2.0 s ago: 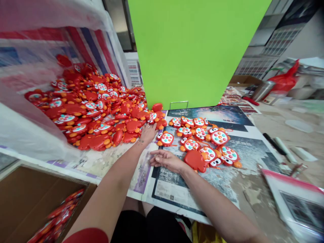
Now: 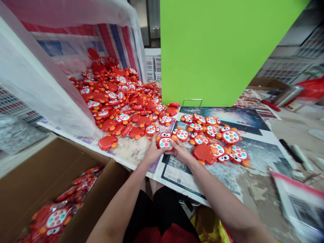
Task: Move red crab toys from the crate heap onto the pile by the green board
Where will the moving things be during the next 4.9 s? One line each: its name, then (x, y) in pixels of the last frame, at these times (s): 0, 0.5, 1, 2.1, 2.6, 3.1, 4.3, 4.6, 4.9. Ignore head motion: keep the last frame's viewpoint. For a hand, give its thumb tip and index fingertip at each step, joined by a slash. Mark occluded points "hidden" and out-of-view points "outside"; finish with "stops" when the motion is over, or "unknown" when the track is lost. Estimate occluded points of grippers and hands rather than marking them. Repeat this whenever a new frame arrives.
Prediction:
red crab toy: (165, 142) (164, 146) (173, 137) (161, 132) stops
red crab toy: (151, 130) (151, 130) (151, 130) (165, 148) (165, 148) (163, 149) (192, 126) stops
red crab toy: (166, 119) (166, 119) (166, 119) (166, 119) (166, 119) (166, 119) (165, 144) stops
left hand: (168, 147)/(160, 132) (161, 140)/(159, 137) (154, 136)/(151, 129) (157, 143)/(158, 139) (163, 148)/(157, 139) (157, 144)/(157, 139) unknown
right hand: (170, 141)/(168, 139) (169, 142)/(165, 141) (179, 138)/(175, 134) (170, 141)/(170, 141) (170, 141)/(168, 142) (166, 149)/(166, 138) (172, 139)/(170, 136) (171, 140)/(169, 137) (168, 145)/(168, 137)

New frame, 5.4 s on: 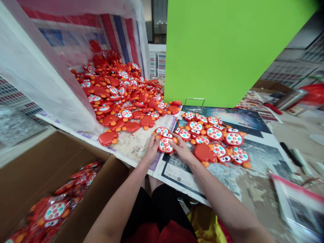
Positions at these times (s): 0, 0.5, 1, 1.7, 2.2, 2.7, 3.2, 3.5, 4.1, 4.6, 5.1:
red crab toy: (162, 131) (160, 134) (166, 141) (164, 143) (164, 143) (166, 142) (213, 132) (208, 137) stops
red crab toy: (167, 144) (205, 133) (191, 145) stops
red crab toy: (108, 138) (108, 138) (108, 138) (108, 138) (108, 138) (108, 138) (106, 139) (116, 137) (155, 139) (160, 145) (162, 145)
left hand: (158, 137)/(160, 133) (161, 139)/(161, 137) (152, 136)/(161, 140) (161, 140)/(159, 132) (168, 146)/(157, 131) (158, 138)/(157, 131) (126, 135)/(112, 129) (127, 139)/(126, 132) (153, 136)/(153, 133) (158, 141)/(156, 134) (165, 151)/(155, 130)
right hand: (170, 142)/(170, 133) (178, 138)/(176, 132) (166, 146)/(165, 137) (171, 140)/(170, 133) (172, 140)/(170, 135) (171, 141)/(171, 135) (182, 137)/(174, 133) (170, 145)/(165, 140) (169, 143)/(167, 135) stops

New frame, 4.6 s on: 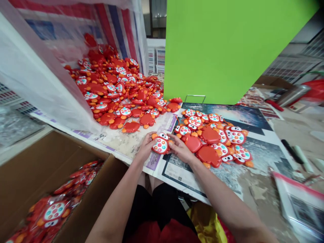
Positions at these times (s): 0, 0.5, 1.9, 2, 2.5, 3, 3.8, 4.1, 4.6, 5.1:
red crab toy: (160, 144) (162, 144) (163, 145) (162, 146) (162, 147) (162, 146) (213, 120) stops
red crab toy: (147, 119) (147, 119) (147, 119) (147, 119) (147, 119) (147, 119) (147, 119) (147, 119) (158, 136) (161, 144)
left hand: (158, 140)/(156, 133) (165, 151)/(155, 129) (164, 146)/(158, 131) (161, 142)/(159, 132) (162, 143)/(159, 134) (166, 151)/(156, 129) (160, 136)/(157, 126) (155, 125)/(149, 114) (154, 135)/(153, 131) (163, 147)/(157, 133)
right hand: (169, 143)/(166, 135) (170, 141)/(167, 136) (166, 147)/(166, 136) (166, 147)/(166, 136) (165, 150)/(165, 136) (167, 146)/(165, 135) (165, 152)/(160, 142) (165, 150)/(160, 144) (169, 139)/(169, 130) (166, 146)/(166, 133)

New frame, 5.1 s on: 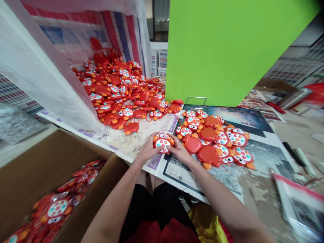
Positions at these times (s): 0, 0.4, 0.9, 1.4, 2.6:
red crab toy: (163, 144) (163, 145) (162, 149) (191, 126) (199, 126)
red crab toy: (131, 128) (131, 128) (131, 128) (131, 128) (160, 141)
left hand: (164, 146)/(158, 133) (162, 144)/(158, 132) (161, 143)/(159, 135) (154, 136)/(157, 134) (155, 137)/(154, 131)
right hand: (167, 146)/(167, 133) (169, 142)/(166, 137) (167, 145)/(164, 139) (188, 135)/(184, 129) (168, 143)/(165, 140)

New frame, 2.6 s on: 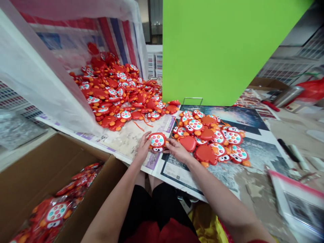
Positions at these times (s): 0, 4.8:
red crab toy: (157, 141) (160, 165)
left hand: (152, 138)/(151, 132) (154, 145)/(160, 146)
right hand: (166, 144)/(163, 140) (161, 152)/(160, 148)

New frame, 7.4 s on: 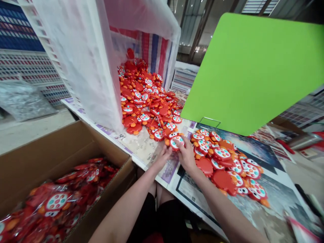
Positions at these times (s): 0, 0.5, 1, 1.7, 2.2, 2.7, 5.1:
red crab toy: (176, 142) (175, 154) (174, 154) (215, 136) (225, 158) stops
red crab toy: (171, 127) (171, 127) (171, 127) (171, 127) (180, 141) (176, 153) (176, 154)
left hand: (172, 147)/(173, 142) (175, 153)/(173, 145) (180, 159)/(166, 139) (171, 147)/(171, 143) (171, 146)/(170, 144) (174, 150)/(172, 144) unknown
right hand: (178, 149)/(174, 139) (185, 152)/(183, 145) (184, 151)/(181, 147) (201, 145)/(195, 139) (176, 145)/(177, 137) (179, 162)/(177, 150) (181, 154)/(180, 145)

